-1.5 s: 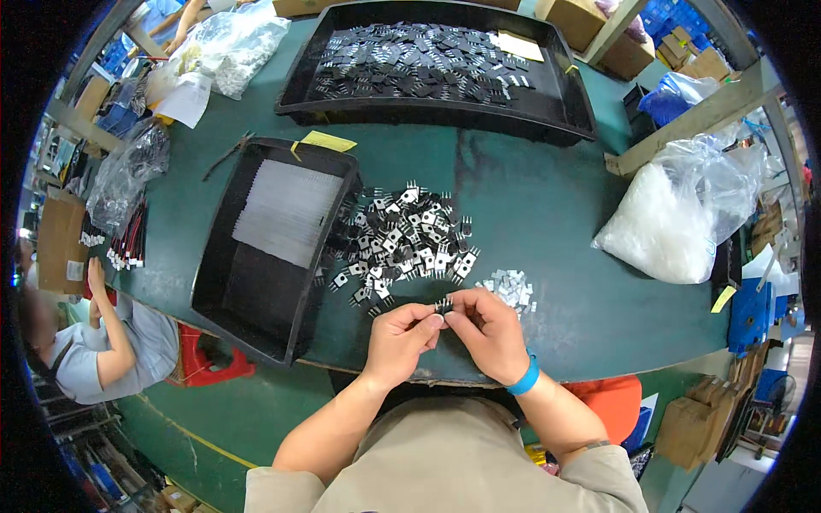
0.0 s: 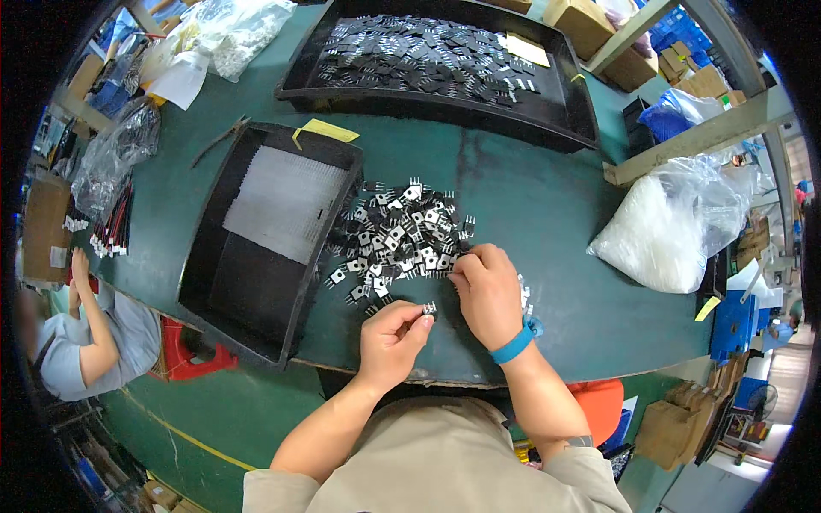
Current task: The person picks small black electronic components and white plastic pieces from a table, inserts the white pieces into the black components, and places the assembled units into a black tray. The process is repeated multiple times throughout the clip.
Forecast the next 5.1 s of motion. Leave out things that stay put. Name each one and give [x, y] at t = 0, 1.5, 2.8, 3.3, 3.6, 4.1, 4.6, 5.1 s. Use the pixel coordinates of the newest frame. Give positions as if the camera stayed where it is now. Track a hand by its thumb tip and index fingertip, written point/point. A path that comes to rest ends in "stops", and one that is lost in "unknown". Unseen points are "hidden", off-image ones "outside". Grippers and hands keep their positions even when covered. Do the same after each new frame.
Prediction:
black three-pin component: hidden [466, 285] hidden [452, 307] [440, 315] hidden hidden hidden
black three-pin component: hidden [470, 260] [470, 260] [470, 260] [470, 260] [470, 260] [465, 261] [438, 314]
left hand: [427, 319]/[429, 314] [432, 327]/[434, 322] [431, 327]/[431, 319] [430, 325]/[430, 315] [434, 328]/[434, 319] [439, 332]/[437, 321] [433, 327]/[431, 314] [432, 326]/[429, 313]
right hand: [458, 276]/[461, 264] [441, 325]/[446, 322] [463, 286]/[460, 276] [455, 315]/[455, 308] [448, 322]/[450, 314] [446, 329]/[448, 321] [466, 272]/[475, 258] [444, 320]/[444, 316]

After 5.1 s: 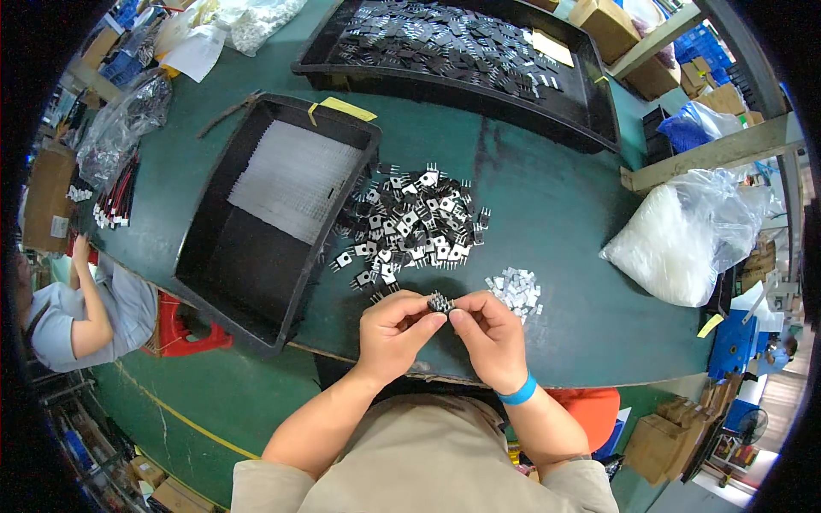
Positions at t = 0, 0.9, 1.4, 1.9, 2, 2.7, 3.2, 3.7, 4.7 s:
stack of black three-pin components: [440, 304] [440, 305] [435, 298] [451, 315] [451, 318] [450, 327] [462, 330] [472, 336] [476, 344]
black three-pin component: hidden [456, 253] [458, 305] [460, 319] hidden hidden hidden hidden hidden
small white plastic sleeve: hidden hidden hidden hidden hidden hidden hidden [493, 319] [479, 332]
left hand: [440, 319]/[438, 305] [442, 322]/[440, 306] [439, 315]/[435, 301] [453, 329]/[447, 309] [454, 331]/[446, 311] [448, 341]/[449, 320] [461, 344]/[462, 321] [466, 352]/[468, 324] [468, 357]/[473, 332]
right hand: [453, 313]/[452, 309] [447, 261]/[460, 242] [466, 308]/[465, 300] [462, 326]/[460, 318] [461, 330]/[460, 320] [506, 319]/[510, 309] [504, 318]/[510, 310] [502, 322]/[504, 315] [492, 334]/[491, 328]

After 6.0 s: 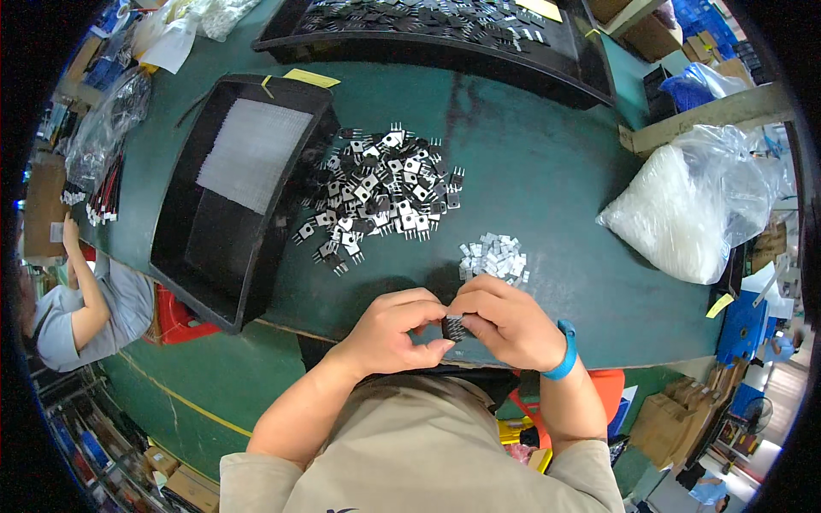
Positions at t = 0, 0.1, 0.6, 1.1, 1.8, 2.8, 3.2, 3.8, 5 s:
stack of black three-pin components: [453, 328] [452, 328] [454, 323] [453, 322] [453, 321] [458, 323] [457, 322] [457, 321] [445, 312]
left hand: [445, 344]/[447, 316] [444, 345]/[448, 317] [444, 340]/[452, 313] [445, 340]/[452, 311] [446, 338]/[450, 309] [448, 339]/[452, 310] [449, 339]/[450, 312] [448, 338]/[452, 311] [436, 330]/[440, 302]
right hand: [468, 322]/[453, 308] [476, 313]/[463, 292] [474, 283]/[477, 270] [481, 281]/[485, 267] [485, 287]/[488, 277] [474, 317]/[471, 306] [488, 319]/[477, 306] [489, 324]/[474, 314] [465, 272]/[470, 266]

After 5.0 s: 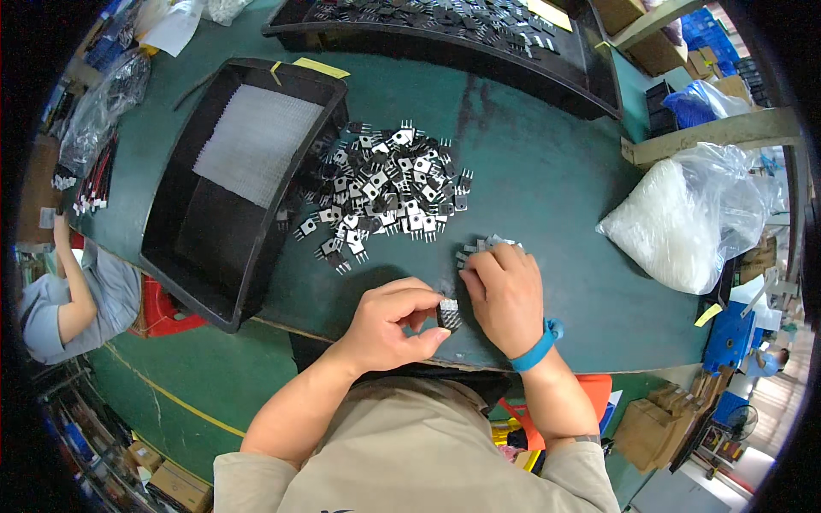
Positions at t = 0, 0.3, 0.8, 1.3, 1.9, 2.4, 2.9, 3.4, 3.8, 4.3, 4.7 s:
right hand: [469, 274]/[475, 269] [465, 274]/[467, 268] [478, 311]/[479, 305] [476, 320]/[467, 312] [492, 327]/[474, 317] [495, 328]/[478, 319] [486, 289]/[483, 279] [480, 280]/[481, 273] [484, 302]/[483, 292] [481, 320]/[475, 310] [480, 326]/[469, 316]

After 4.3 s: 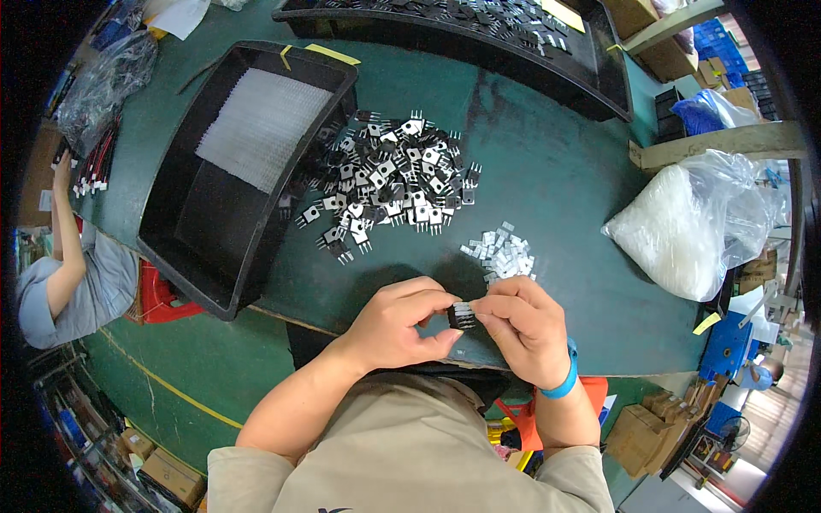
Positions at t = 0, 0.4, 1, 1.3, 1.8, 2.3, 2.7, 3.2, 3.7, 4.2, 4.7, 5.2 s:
small white plastic sleeve: hidden hidden hidden hidden [479, 307] [468, 320] [466, 320] hidden hidden hidden hidden hidden
right hand: [484, 317]/[479, 307] [483, 323]/[473, 312] [504, 323]/[491, 311] [508, 284]/[509, 272] [487, 313]/[492, 306] [488, 327]/[485, 316] [495, 330]/[482, 321] [496, 331]/[483, 320] [493, 334]/[479, 321] [495, 331]/[480, 317] stops

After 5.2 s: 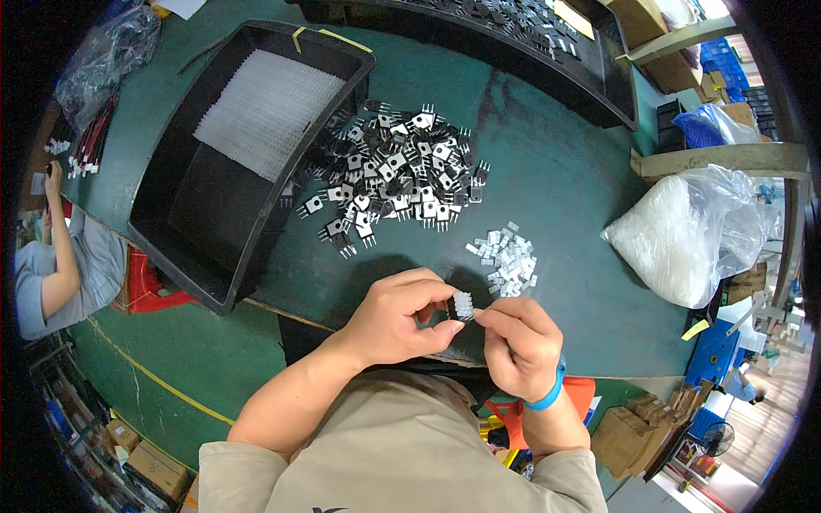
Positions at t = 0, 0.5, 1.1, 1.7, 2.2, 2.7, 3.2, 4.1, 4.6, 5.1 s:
stack of black three-pin components: [462, 307] [466, 306] [456, 294] [444, 285] [449, 288] [450, 286] [456, 297] [389, 347] [283, 267] [197, 159]
left hand: [455, 326]/[455, 298] [455, 323]/[455, 292] [450, 314]/[450, 286] [441, 303]/[438, 283] [446, 308]/[444, 284] [448, 306]/[444, 281] [449, 318]/[455, 280] [383, 367]/[382, 331] [282, 290]/[270, 265] [204, 165]/[189, 168]
right hand: [495, 329]/[480, 314] [475, 324]/[484, 311] [498, 290]/[502, 275] [481, 246]/[482, 242] [477, 303]/[471, 289] [486, 313]/[475, 297] [465, 320]/[463, 272] [413, 361]/[391, 302] [423, 362]/[411, 280] [410, 386]/[387, 358]

